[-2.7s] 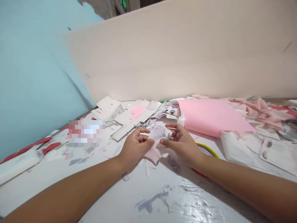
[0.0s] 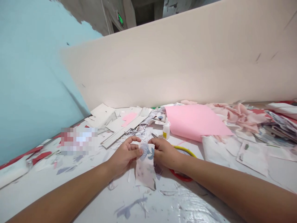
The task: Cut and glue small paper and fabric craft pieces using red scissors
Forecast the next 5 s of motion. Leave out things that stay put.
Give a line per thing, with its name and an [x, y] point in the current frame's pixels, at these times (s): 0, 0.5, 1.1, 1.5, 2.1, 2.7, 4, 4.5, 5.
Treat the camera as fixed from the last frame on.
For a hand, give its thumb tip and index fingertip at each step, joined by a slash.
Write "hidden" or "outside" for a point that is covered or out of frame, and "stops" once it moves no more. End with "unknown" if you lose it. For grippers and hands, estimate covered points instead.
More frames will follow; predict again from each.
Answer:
pale pink floral fabric piece: [145, 165] [145, 164] [145, 165] [146, 165] [146, 165] [144, 159] [147, 167] [147, 166] [143, 169]
right hand: [149, 150]/[149, 153] [149, 150]/[148, 151] [151, 150]/[150, 150] [152, 150]/[152, 150] [151, 149]/[151, 151] [150, 145]/[152, 149] [152, 143]/[153, 147] [154, 143]/[155, 147] [153, 139]/[156, 144]

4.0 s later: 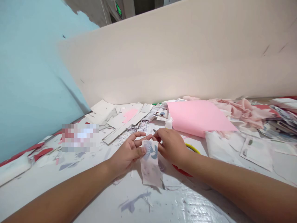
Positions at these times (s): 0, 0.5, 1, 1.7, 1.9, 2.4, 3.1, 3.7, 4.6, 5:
pale pink floral fabric piece: [151, 162] [150, 162] [147, 165] [146, 156] [146, 155] [146, 152] [146, 149] [145, 148] [149, 146] [149, 148]
left hand: [146, 147]/[144, 135] [146, 147]/[144, 135] [143, 147]/[143, 133] [143, 142]/[140, 132] [142, 142]/[139, 132] [142, 140]/[134, 131] [142, 139]/[132, 132] [141, 138]/[131, 132] [143, 147]/[145, 143] [141, 146]/[143, 149]
right hand: [155, 139]/[156, 142] [157, 139]/[158, 143] [156, 135]/[159, 139] [161, 136]/[162, 140] [164, 137]/[163, 137] [169, 141]/[161, 142] [159, 139]/[159, 145] [155, 140]/[156, 139] [145, 144]/[149, 145] [146, 145]/[152, 149]

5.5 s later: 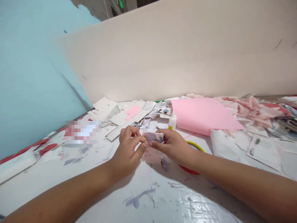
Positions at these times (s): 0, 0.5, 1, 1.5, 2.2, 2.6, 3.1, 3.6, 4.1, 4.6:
pale pink floral fabric piece: [153, 146] [154, 144] [157, 137] [156, 142] [151, 141] [150, 149] [147, 145] [145, 140] [147, 136] [145, 133]
left hand: [145, 142]/[146, 148] [134, 134]/[135, 142] [142, 138]/[143, 140] [141, 135]/[145, 141] [153, 144]/[153, 141] [150, 140]/[149, 142] [147, 136]/[145, 140] [141, 132]/[142, 136] [141, 136]/[139, 133] [139, 134]/[137, 134]
right hand: [151, 142]/[155, 146] [151, 136]/[158, 139] [155, 129]/[158, 130] [154, 132]/[157, 133] [154, 127]/[156, 135] [151, 138]/[157, 142] [150, 143]/[159, 146] [150, 150]/[153, 151] [156, 134]/[157, 132] [155, 136]/[161, 131]

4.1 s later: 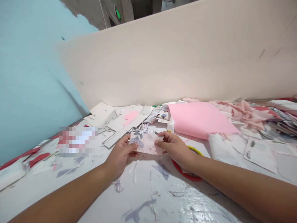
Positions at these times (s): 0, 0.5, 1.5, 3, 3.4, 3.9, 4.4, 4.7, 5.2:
left hand: [140, 142]/[138, 140] [138, 140]/[136, 140] [140, 141]/[139, 143] [142, 142]/[141, 144] [141, 142]/[140, 141] [141, 143]/[141, 141] [144, 144]/[143, 146] stops
right hand: [155, 140]/[156, 138] [155, 142]/[160, 136] [154, 138]/[159, 139] [155, 134]/[160, 139] [154, 134]/[156, 138] [155, 133]/[157, 137] [154, 137]/[156, 138] stops

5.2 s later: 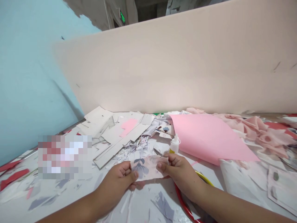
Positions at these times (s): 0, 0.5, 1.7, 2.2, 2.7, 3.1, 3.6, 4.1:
pale pink floral fabric piece: [149, 168] [149, 173] [148, 169] [153, 172] [147, 166] [148, 188] [147, 172] [144, 167]
left hand: [142, 169]/[140, 174] [140, 168]/[137, 178] [139, 170]/[139, 172] [142, 175]/[141, 178] [138, 170]/[139, 170] [126, 190]/[137, 186] [134, 168]/[139, 166] [135, 167]/[136, 162]
right hand: [157, 162]/[161, 166] [157, 160]/[159, 170] [153, 180]/[154, 166] [154, 185]/[152, 165] [160, 162]/[161, 163] [157, 165]/[156, 165] [158, 168]/[161, 154] [155, 167]/[162, 168]

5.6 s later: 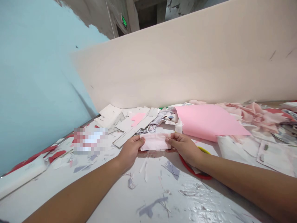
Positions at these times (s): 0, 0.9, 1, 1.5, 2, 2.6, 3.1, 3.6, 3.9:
pale pink floral fabric piece: [155, 142] [154, 142] [155, 141] [151, 135] [143, 129] [142, 129] [147, 129] [148, 126] [149, 126]
scissors with red and yellow handles: [185, 154] [185, 154] [185, 154] [184, 151] [189, 142] [184, 145] [188, 140] [190, 147] [189, 146]
left hand: [147, 137]/[148, 139] [151, 144]/[148, 143] [150, 144]/[148, 142] [147, 139]/[146, 135] [141, 135]/[139, 132] [139, 134]/[137, 132] [142, 134]/[141, 132] [141, 132]/[139, 130] [142, 133]/[140, 127]
right hand: [165, 138]/[169, 142] [166, 141]/[168, 138] [168, 138]/[169, 135] [191, 156]/[197, 157] [195, 150]/[201, 149] [185, 158]/[189, 157] [189, 144]/[189, 150] [200, 156]/[194, 162] [194, 151]/[192, 164]

